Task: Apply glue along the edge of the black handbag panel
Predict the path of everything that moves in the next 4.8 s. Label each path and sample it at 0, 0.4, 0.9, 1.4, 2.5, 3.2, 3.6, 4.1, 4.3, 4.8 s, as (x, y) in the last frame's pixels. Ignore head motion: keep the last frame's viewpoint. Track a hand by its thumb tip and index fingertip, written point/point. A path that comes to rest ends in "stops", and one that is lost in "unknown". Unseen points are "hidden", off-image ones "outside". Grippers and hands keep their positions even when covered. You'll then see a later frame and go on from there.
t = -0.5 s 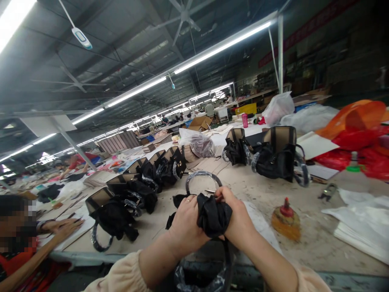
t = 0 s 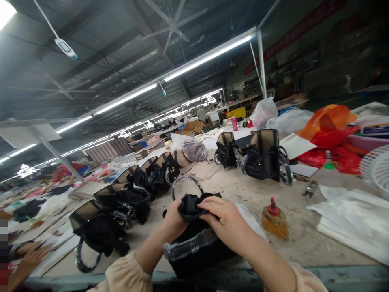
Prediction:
amber glue bottle with red nozzle: (275, 221) (275, 221) (275, 221) (275, 218) (270, 219) (262, 219) (262, 219) (263, 218) (260, 218) (258, 218)
left hand: (195, 210)/(193, 211) (203, 231)/(204, 212) (199, 209)/(192, 211) (186, 201)/(181, 200) (189, 201)/(185, 200) stops
right hand: (203, 214)/(195, 213) (208, 224)/(200, 230) (280, 191)/(278, 179) (275, 229)/(276, 205) (285, 225)/(273, 210) (279, 225)/(260, 211) (280, 227)/(262, 212) (279, 226)/(262, 212) (276, 226)/(259, 210) (274, 226)/(258, 211)

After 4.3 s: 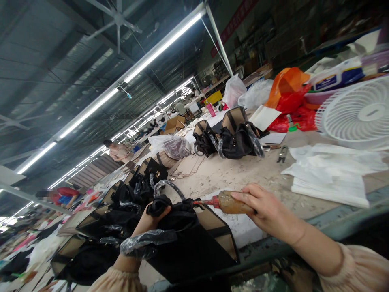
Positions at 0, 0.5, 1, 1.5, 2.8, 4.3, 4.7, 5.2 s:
amber glue bottle with red nozzle: (232, 202) (232, 202) (233, 202) (232, 202) (239, 204) (237, 202) (243, 207) (244, 206)
right hand: (251, 203)/(231, 194) (249, 204)/(231, 195) (250, 204)/(232, 195) (249, 205)/(232, 196) (258, 207)/(236, 198) (256, 205)/(234, 195) (264, 210)/(238, 200) (262, 207)/(238, 199)

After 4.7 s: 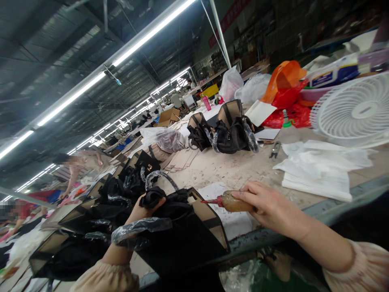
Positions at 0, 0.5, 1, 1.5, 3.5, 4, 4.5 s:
amber glue bottle with red nozzle: (235, 201) (236, 200) (232, 195) (241, 204) (242, 206) (240, 203) (239, 199)
right hand: (256, 204)/(231, 195) (254, 202)/(231, 194) (252, 197)/(228, 189) (254, 204)/(235, 200) (257, 206)/(237, 202) (255, 205)/(235, 199) (255, 202)/(234, 193)

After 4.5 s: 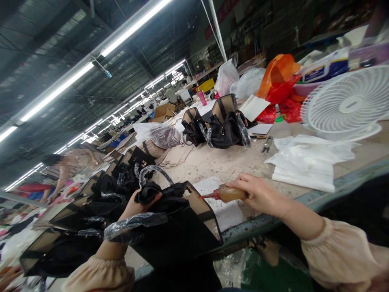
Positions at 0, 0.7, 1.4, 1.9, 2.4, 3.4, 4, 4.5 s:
black handbag with tan side panels: (171, 222) (172, 222) (171, 223) (171, 223) (170, 222) (170, 230) stops
amber glue bottle with red nozzle: (230, 192) (235, 200) (237, 203) (236, 203) (235, 204) (236, 206) stops
left hand: (161, 195)/(154, 199) (164, 194)/(158, 195) (163, 193)/(158, 194) (163, 193)/(158, 195) (161, 192)/(155, 195) (161, 212)/(160, 208) (162, 211)/(161, 207) (163, 209)/(161, 208)
right hand: (246, 195)/(226, 187) (247, 199)/(230, 195) (249, 200)/(232, 197) (243, 202)/(232, 199) (246, 204)/(231, 199) (248, 208)/(231, 200) (247, 208)/(232, 201) (247, 211)/(232, 203)

